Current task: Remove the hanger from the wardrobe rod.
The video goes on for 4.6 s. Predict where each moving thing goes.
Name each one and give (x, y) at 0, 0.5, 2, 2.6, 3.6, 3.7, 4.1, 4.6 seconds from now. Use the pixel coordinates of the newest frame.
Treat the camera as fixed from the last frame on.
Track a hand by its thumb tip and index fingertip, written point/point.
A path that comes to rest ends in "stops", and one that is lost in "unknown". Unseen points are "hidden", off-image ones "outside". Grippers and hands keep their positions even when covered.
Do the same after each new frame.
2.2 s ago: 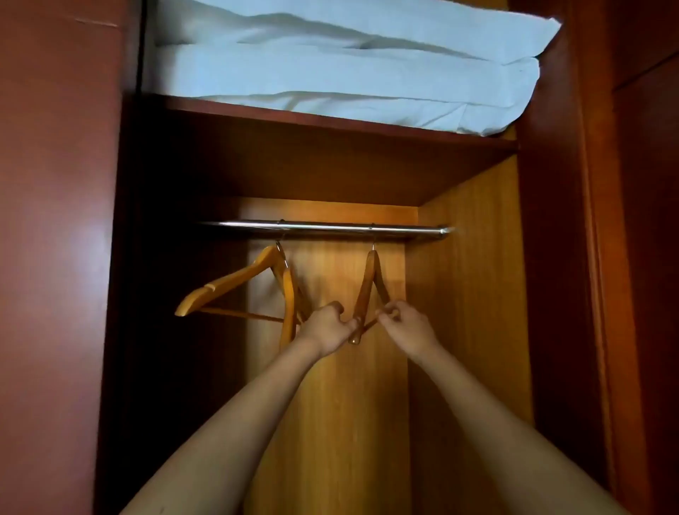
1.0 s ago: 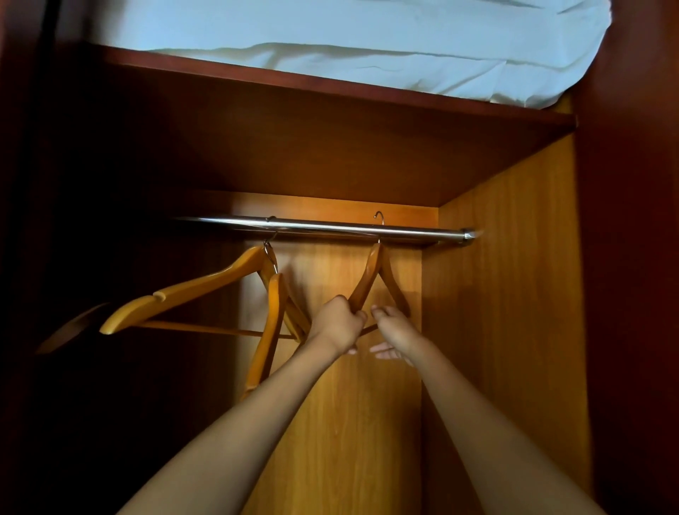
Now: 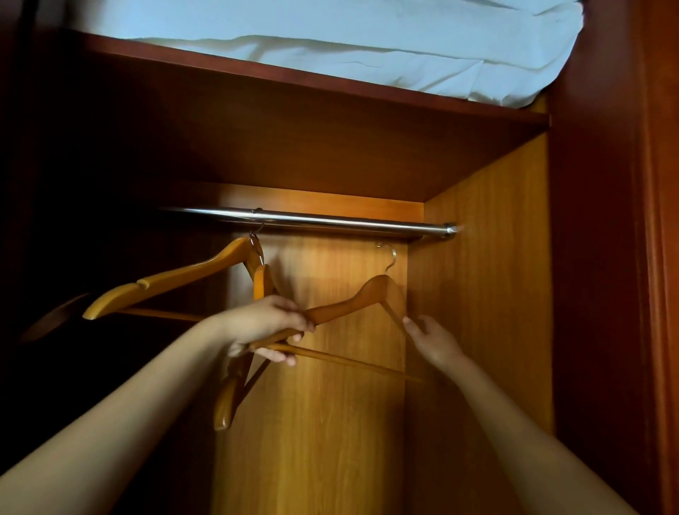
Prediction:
slim wooden hanger: (371, 297) (383, 289) (439, 261) (418, 256) (421, 283) (414, 273) stops
left hand: (311, 325)/(317, 330) (274, 311)/(275, 311) (449, 318)/(447, 328) (433, 291)/(431, 301) (417, 318)/(417, 334) (398, 316)/(391, 325) (263, 261)/(256, 260) (175, 288)/(168, 289)
right hand: (404, 316)/(413, 315) (412, 313)/(422, 341) (421, 272)/(418, 278) (413, 264)/(409, 269) (420, 297)/(427, 288) (420, 291)/(421, 287) (306, 258)/(303, 259) (224, 351)/(227, 343)

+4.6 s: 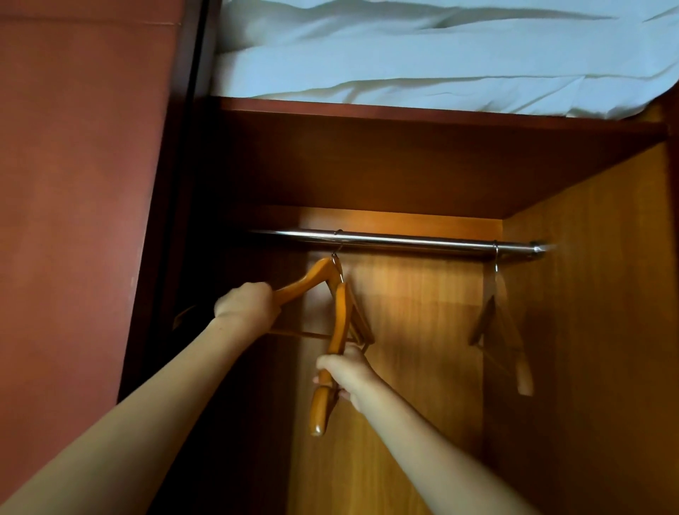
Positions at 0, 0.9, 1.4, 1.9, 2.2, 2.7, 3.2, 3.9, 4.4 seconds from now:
slim wooden hanger: (343, 310) (352, 294) (381, 296) (460, 286) (460, 275) (461, 291) (458, 295) (454, 287) (454, 287)
slim wooden hanger: (317, 274) (322, 277) (333, 275) (333, 273) (334, 273) (336, 275) (335, 276) (320, 269) (327, 273)
left hand: (274, 303)/(267, 303) (287, 312)/(279, 312) (291, 310)/(287, 308) (308, 304)/(304, 306) (311, 307)/(306, 307) (315, 310)/(308, 308) (318, 309)/(310, 306) (304, 289)/(299, 301) (309, 287)/(305, 292)
right hand: (314, 363)/(316, 356) (348, 337)/(361, 345) (377, 347)/(384, 355) (443, 309)/(440, 318) (445, 289)/(443, 292) (443, 303)/(443, 302) (442, 310)/(455, 308) (375, 300)/(382, 289) (383, 307)/(387, 304)

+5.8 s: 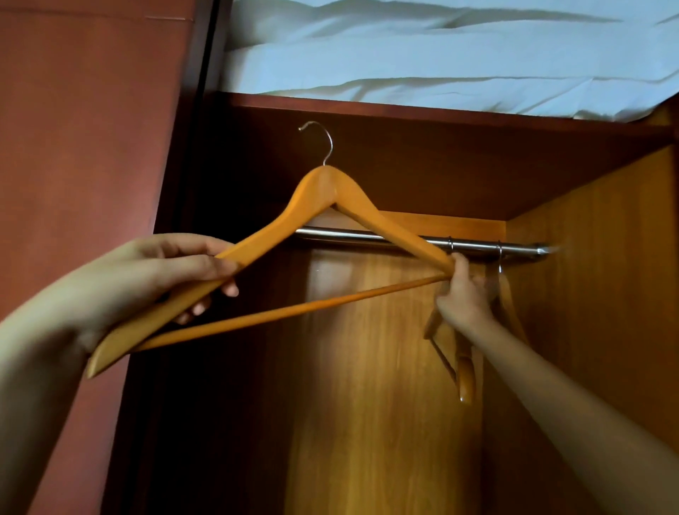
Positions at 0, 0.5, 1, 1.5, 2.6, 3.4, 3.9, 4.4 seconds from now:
slim wooden hanger: (505, 294) (505, 294) (505, 294) (505, 294) (505, 294) (503, 290) (510, 291) (543, 295)
slim wooden hanger: (323, 194) (386, 192) (386, 221) (374, 251) (400, 267) (408, 288) (414, 287) (417, 287)
left hand: (239, 284)/(254, 267) (284, 298)/(299, 289) (302, 283)/(302, 273) (415, 267)/(410, 275) (406, 275)/(406, 282) (412, 293)/(413, 299) (417, 294)/(421, 299) (419, 295)/(423, 299)
right hand: (439, 292)/(456, 249) (486, 216)/(487, 221) (458, 257)/(487, 267) (433, 308)/(446, 304) (394, 296)/(397, 294) (499, 302)/(515, 285) (551, 330)/(548, 320) (580, 333)/(577, 326)

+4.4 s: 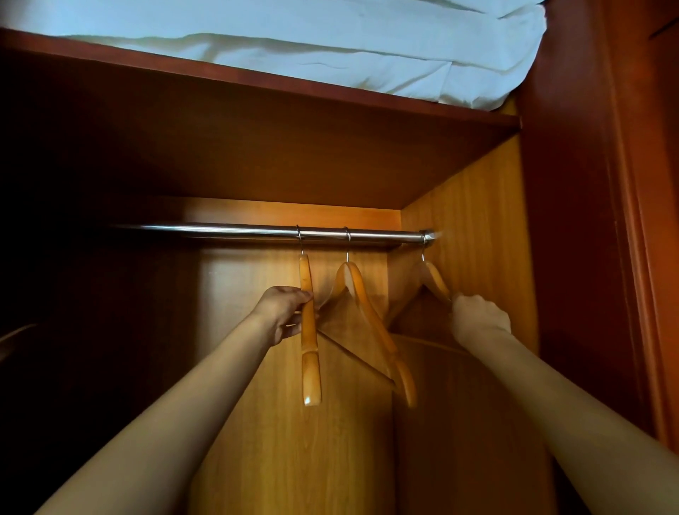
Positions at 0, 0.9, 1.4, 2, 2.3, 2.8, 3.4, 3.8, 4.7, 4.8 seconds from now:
slim wooden hanger: (352, 281) (352, 285) (370, 281) (416, 280) (423, 280) stops
slim wooden hanger: (307, 282) (304, 285) (307, 284) (305, 284) (306, 283) (308, 284) (341, 282) (365, 282) (425, 279) (425, 279)
left hand: (310, 290)/(314, 294) (310, 292)/(310, 296) (314, 297)/(310, 297) (313, 296)/(310, 296) (315, 296)/(309, 295) (317, 297)/(314, 297) (346, 291)/(342, 288) (379, 295)/(361, 287) (442, 301)/(438, 293) (443, 302)/(437, 295)
right hand: (460, 311)/(458, 304) (336, 317)/(352, 281) (368, 319)/(371, 308) (436, 307)/(426, 294) (449, 309)/(439, 295) (447, 314)/(447, 301) (327, 300)/(340, 301) (366, 334)/(363, 317) (448, 326)/(450, 325) (450, 327)/(451, 328)

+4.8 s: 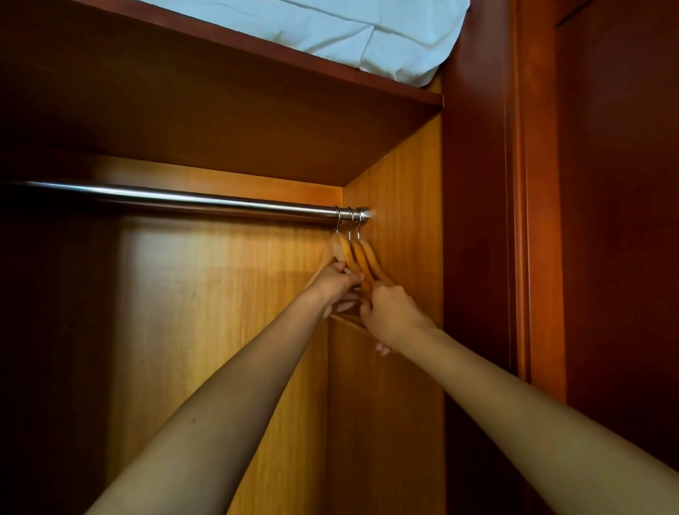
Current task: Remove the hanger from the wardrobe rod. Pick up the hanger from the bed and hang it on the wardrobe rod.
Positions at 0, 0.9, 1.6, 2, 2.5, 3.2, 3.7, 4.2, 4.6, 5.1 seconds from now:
slim wooden hanger: (343, 252) (328, 259) stops
left hand: (365, 277)/(363, 270) (335, 315)/(327, 290) unknown
right hand: (367, 300)/(370, 302) (368, 331)/(378, 308) unknown

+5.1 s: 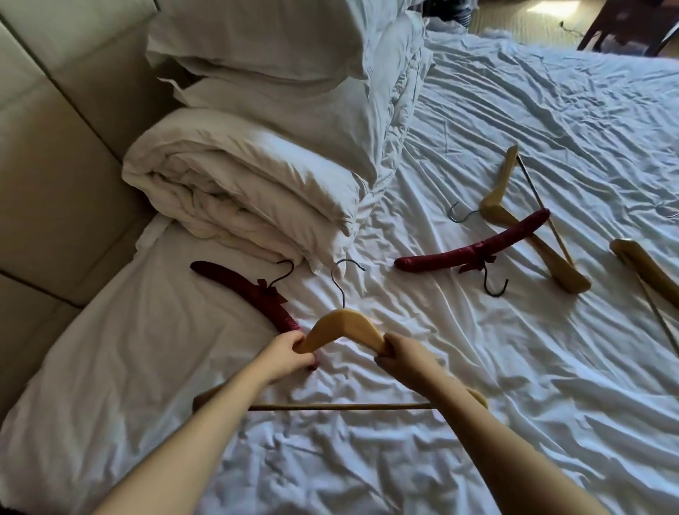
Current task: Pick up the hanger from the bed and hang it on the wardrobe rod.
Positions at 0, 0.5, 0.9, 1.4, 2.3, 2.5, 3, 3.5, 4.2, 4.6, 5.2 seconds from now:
wide-shouldered wooden hanger: (344, 326) (230, 320) (170, 337) (163, 341) outside hidden hidden hidden hidden hidden hidden
burgundy padded hanger: (261, 297) (261, 297) (248, 301) (249, 271) outside outside hidden hidden hidden hidden hidden
left hand: (315, 360)/(309, 355) (196, 364)/(194, 352) (137, 382)/(136, 371) (123, 395)/(120, 389) outside unknown
right hand: (380, 359)/(389, 357) (288, 314)/(304, 312) (270, 341)/(285, 338) (264, 328)/(275, 319) (9, 296)/(44, 244) outside unknown

